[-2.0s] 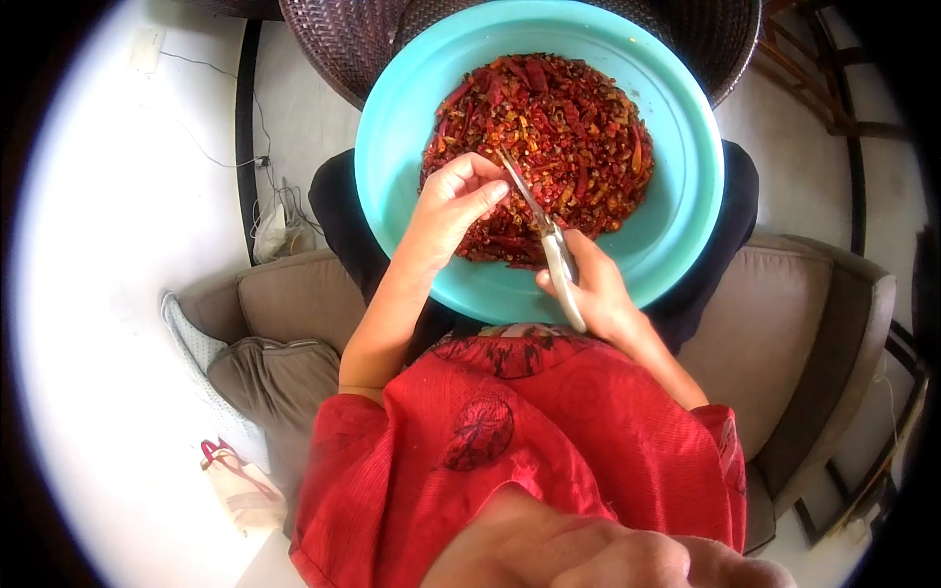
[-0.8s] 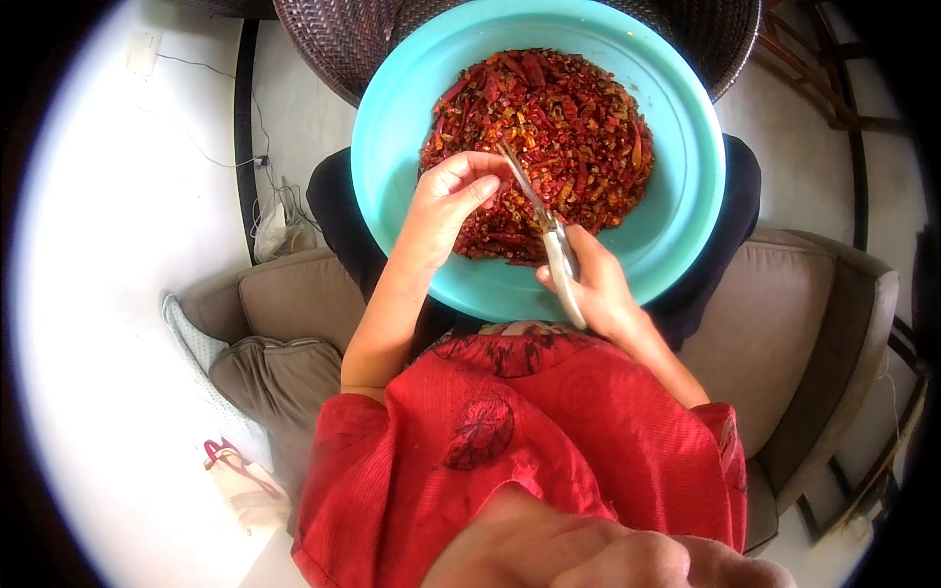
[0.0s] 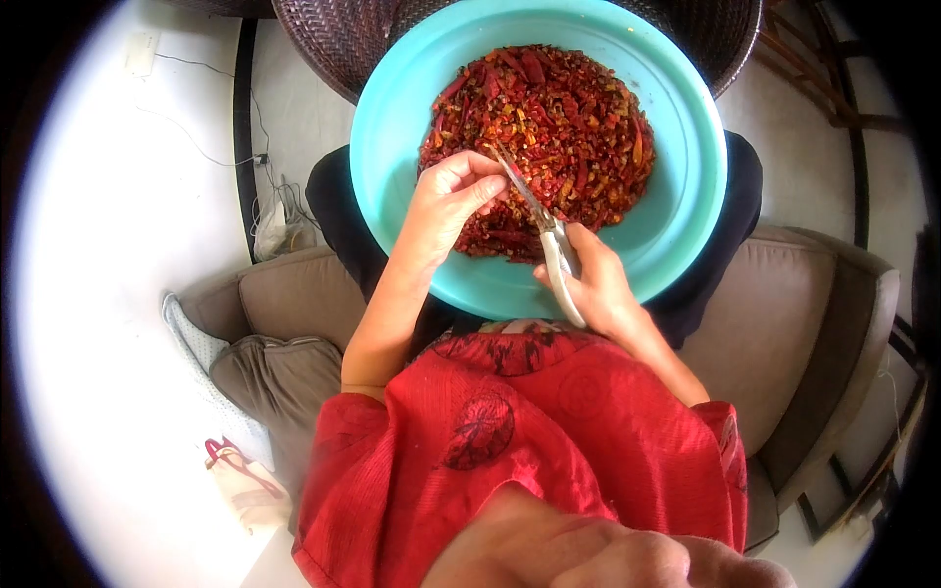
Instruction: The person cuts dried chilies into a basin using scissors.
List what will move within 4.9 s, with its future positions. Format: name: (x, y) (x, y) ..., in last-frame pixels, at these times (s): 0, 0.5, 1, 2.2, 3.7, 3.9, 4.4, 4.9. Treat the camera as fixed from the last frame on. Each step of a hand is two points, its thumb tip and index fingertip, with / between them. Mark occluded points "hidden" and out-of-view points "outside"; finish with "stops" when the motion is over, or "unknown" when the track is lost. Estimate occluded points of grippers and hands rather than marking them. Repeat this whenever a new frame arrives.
metal scissors with pale handles: (545, 225) (544, 225) (548, 226) (544, 225) (636, 218) (633, 238) (613, 245) (583, 261)
left hand: (499, 177)/(503, 175) (500, 177)/(500, 175) (499, 173)/(496, 175) (492, 170)/(496, 173) (522, 211)/(537, 195) (494, 128)/(496, 94) (451, 247)/(493, 160) (469, 195)/(473, 132)
right hand: (534, 270)/(562, 250) (532, 274)/(560, 253) (537, 272)/(561, 261) (533, 270)/(563, 254) (617, 262)/(608, 252) (610, 282)/(608, 273) (594, 296)/(595, 282) (574, 319)/(586, 290)

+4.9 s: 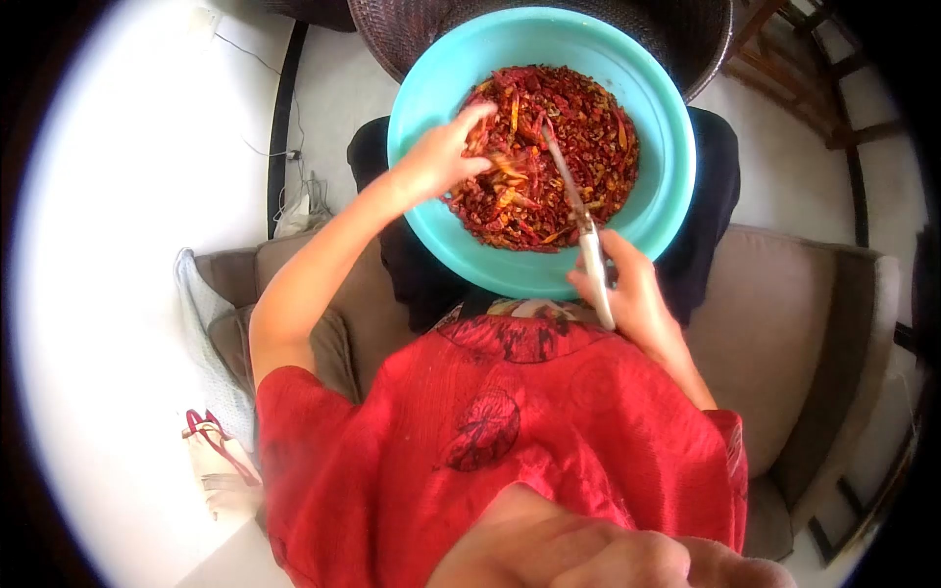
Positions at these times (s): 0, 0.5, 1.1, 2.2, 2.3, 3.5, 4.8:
metal scissors with pale handles: (584, 222) (585, 266) (589, 292) (621, 161) (618, 166) (558, 186) (551, 187)
turquoise basin of dried chilies: (541, 154) (547, 150) (551, 165) (551, 174) stops
small bunch of dried red chilies: hidden hidden hidden (554, 137) (536, 121) (486, 134) (492, 131)
left hand: (488, 163)/(497, 113) (474, 268)/(496, 258) (435, 279)/(468, 269) (552, 149)/(550, 141) (535, 130)/(545, 136) (501, 144)/(503, 129) (486, 133)/(490, 129)
right hand: (575, 275)/(587, 252) (632, 292)/(626, 260) (649, 312)/(641, 286) (602, 210)/(604, 196) (601, 213)/(607, 199) (558, 232)/(590, 214) (539, 236)/(573, 208)

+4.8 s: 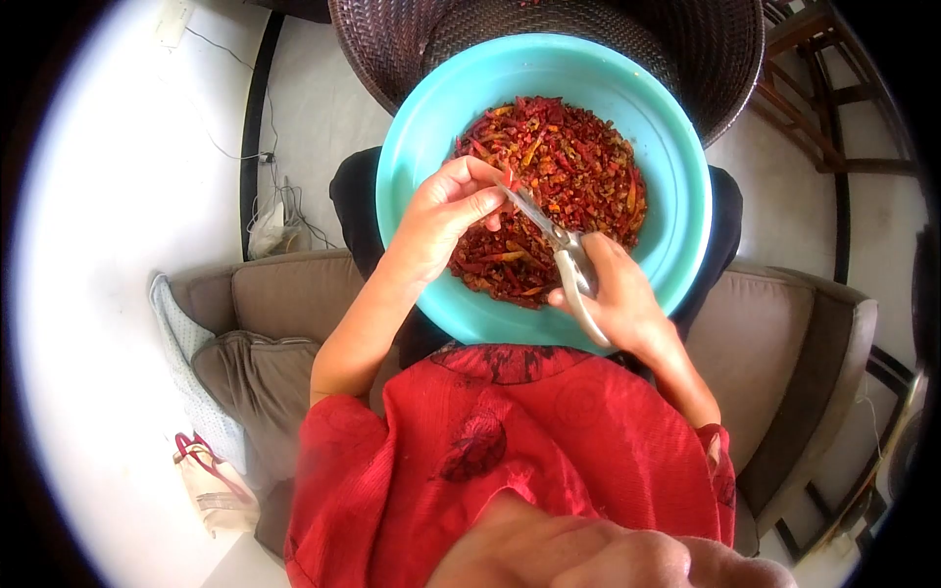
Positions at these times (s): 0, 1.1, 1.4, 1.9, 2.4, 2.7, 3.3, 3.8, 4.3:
left hand: (499, 188)/(502, 181) (502, 194)/(496, 174) (502, 193)/(495, 175) (500, 186)/(486, 176) (514, 202)/(505, 175) (509, 191)/(505, 167) stops
right hand: (548, 297)/(580, 260) (555, 291)/(582, 269) (556, 293)/(583, 277) (552, 300)/(580, 269) (561, 280)/(585, 268) (560, 283)/(584, 267) (553, 286)/(585, 263) stops

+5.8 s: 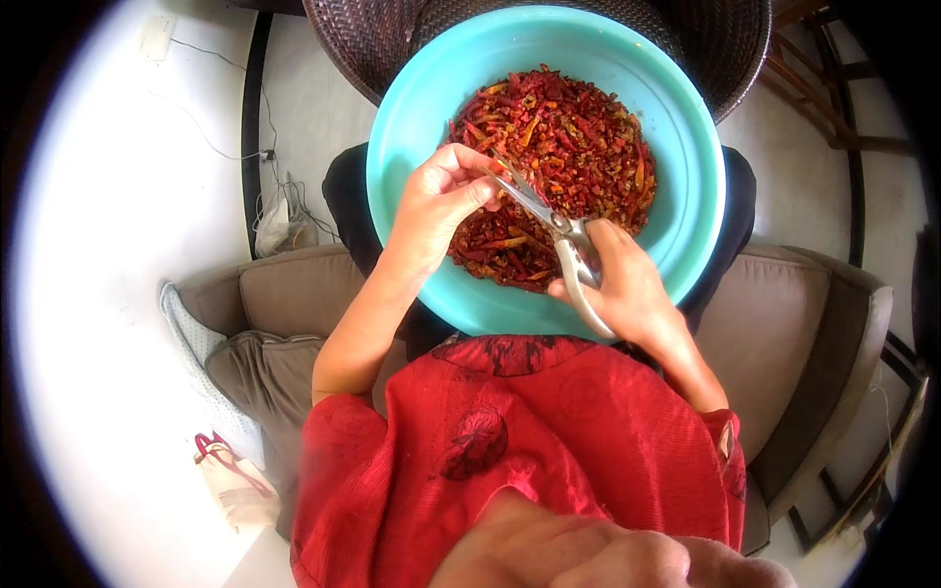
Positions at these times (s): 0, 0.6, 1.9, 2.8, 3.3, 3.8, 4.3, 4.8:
metal scissors with pale handles: (562, 226) (563, 226) (560, 233) (559, 229) (605, 200) (603, 206) stops
left hand: (490, 184)/(492, 169) (494, 182)/(496, 174) (497, 183)/(498, 180) (498, 180)/(500, 179) (466, 173)/(482, 166) outside (535, 172)/(533, 140) (501, 180)/(504, 160)
right hand: (550, 288)/(587, 250) (559, 276)/(588, 259) (557, 279)/(581, 268) (556, 277)/(582, 255) (588, 247)/(606, 237) (588, 254)/(607, 250) stops

